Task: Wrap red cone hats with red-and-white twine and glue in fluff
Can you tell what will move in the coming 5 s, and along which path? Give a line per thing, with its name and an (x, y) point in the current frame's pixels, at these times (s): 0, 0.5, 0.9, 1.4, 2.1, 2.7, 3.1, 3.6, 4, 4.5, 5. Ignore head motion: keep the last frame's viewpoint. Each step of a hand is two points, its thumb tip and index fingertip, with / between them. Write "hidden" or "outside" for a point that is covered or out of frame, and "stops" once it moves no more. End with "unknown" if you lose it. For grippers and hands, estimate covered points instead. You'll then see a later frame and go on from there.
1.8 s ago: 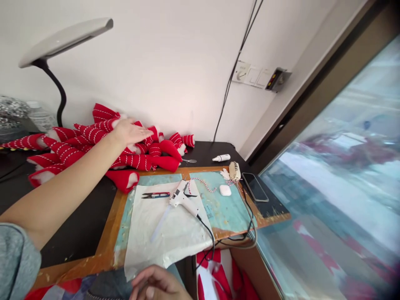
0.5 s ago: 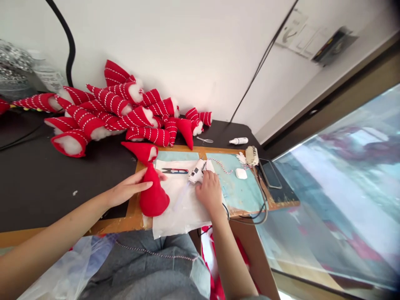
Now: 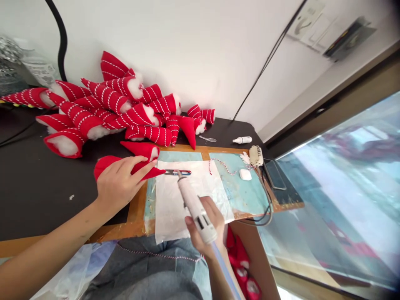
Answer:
red felt cone hat: (122, 168) (115, 169) (114, 168) (115, 169) (115, 168) (137, 173) (139, 215) (140, 222) (140, 224) (136, 231) (111, 249)
white hot glue gun: (196, 210) (179, 214) (180, 215) (180, 214) (178, 213) (191, 217) (184, 231) (182, 227) (180, 225) (184, 213) (204, 181)
left hand: (147, 171)/(155, 163) (143, 174)/(148, 169) (140, 172)/(145, 168) (141, 173)/(145, 168) (141, 174)/(146, 168) (148, 174)/(140, 160) (151, 187)/(147, 186) (148, 191)/(147, 190) (148, 189)/(148, 190) (150, 189)/(154, 193) (96, 209)/(117, 209)
right hand: (189, 213)/(190, 213) (171, 221)/(176, 227) (173, 220)/(176, 227) (173, 219)/(176, 226) (170, 218)/(174, 224) (180, 224)/(179, 224) (173, 238)/(176, 240) (170, 235)/(174, 240) (168, 231)/(173, 235) (176, 215)/(180, 219) (211, 190)/(207, 181)

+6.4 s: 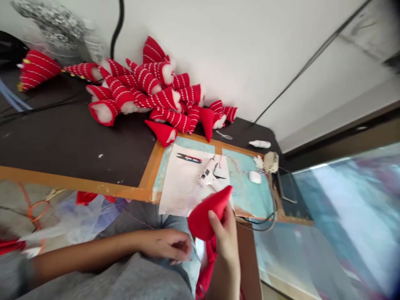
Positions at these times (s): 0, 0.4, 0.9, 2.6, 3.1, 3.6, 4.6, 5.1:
red felt cone hat: (208, 215) (178, 193) (182, 188) hidden hidden hidden (169, 196) (171, 195)
red-and-white twine: (143, 222) (165, 176) (176, 168) hidden hidden hidden (168, 179) (171, 176)
left hand: (191, 262)/(180, 265) (163, 174)/(156, 178) (177, 167)/(170, 170) unknown
right hand: (207, 209)/(210, 198) (167, 195)/(180, 183) (172, 191)/(184, 182) (284, 181)/(291, 183) (283, 182)/(290, 184) (287, 166)/(290, 167) (180, 169)/(184, 166) (168, 195)/(185, 182)

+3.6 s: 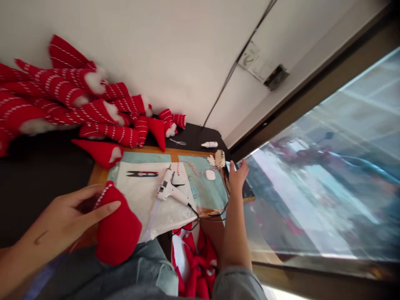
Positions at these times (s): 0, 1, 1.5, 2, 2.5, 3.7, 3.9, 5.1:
red felt cone hat: hidden (111, 232) (118, 228) (130, 236) (124, 253) (118, 258) (116, 235) (107, 245)
red-and-white twine: hidden (110, 210) (115, 205) (115, 205) (117, 202) (107, 213) (106, 213) (101, 210)
right hand: (228, 160)/(231, 160) (118, 197)/(127, 190) (113, 230)/(136, 204) (113, 234)/(133, 209) (124, 223)/(121, 219) (118, 227)/(106, 228) (97, 247)/(122, 207) (101, 242)/(109, 214)

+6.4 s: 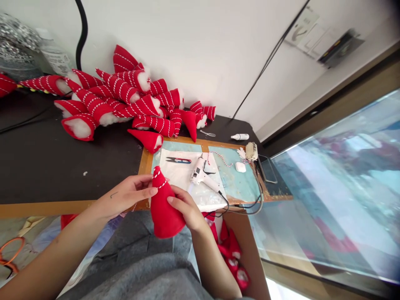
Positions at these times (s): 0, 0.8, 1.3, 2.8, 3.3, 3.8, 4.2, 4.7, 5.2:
red felt cone hat: (165, 207) (160, 196) (159, 194) (159, 199) (158, 195) (158, 195) (157, 192) (159, 185) (161, 183)
left hand: (160, 190)/(162, 185) (160, 184)/(161, 181) (160, 185)/(160, 181) (155, 183)/(158, 181) (154, 189)/(156, 185) (154, 187)/(160, 184) (155, 188)/(159, 183) (159, 188)/(158, 179) (159, 187)/(159, 179)
right hand: (162, 197)/(158, 195) (154, 203)/(161, 187) (153, 200)/(163, 183) (165, 191)/(158, 186) (164, 192)/(156, 188) (167, 188)/(159, 187) (161, 193)/(158, 187) (157, 197)/(164, 181) (169, 190)/(172, 174)

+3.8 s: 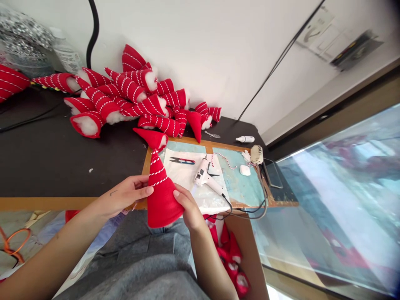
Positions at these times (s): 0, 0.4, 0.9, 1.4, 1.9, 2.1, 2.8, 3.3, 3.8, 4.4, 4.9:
red felt cone hat: (162, 195) (162, 192) (163, 185) (166, 184) (163, 186) (163, 185) (164, 187) (170, 185) (167, 182) (168, 178) (170, 178)
red-and-white twine: (158, 182) (159, 182) (161, 178) (163, 180) (162, 183) (163, 184) (162, 187) (166, 183) stops
right hand: (172, 189)/(163, 187) (166, 194)/(163, 187) (161, 197)/(168, 181) (173, 191)/(177, 174) (174, 186)/(175, 179) (158, 198)/(177, 180) (170, 191)/(172, 184) (175, 186)/(177, 183) (168, 190)/(175, 178) (168, 188)/(176, 178) (179, 179)/(170, 179)

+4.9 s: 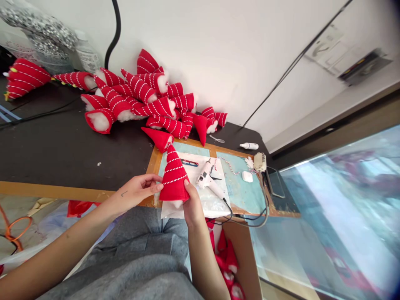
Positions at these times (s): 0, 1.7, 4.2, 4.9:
red felt cone hat: (174, 178) (178, 241) (177, 238) (162, 185)
red-and-white twine: (170, 181) (172, 255) (154, 249) (151, 215)
left hand: (169, 185)/(164, 187) (168, 256)/(165, 232) (149, 234)/(140, 239) unknown
right hand: (183, 178)/(173, 179) (188, 259)/(181, 237) (175, 267)/(190, 221) (175, 187)/(176, 178)

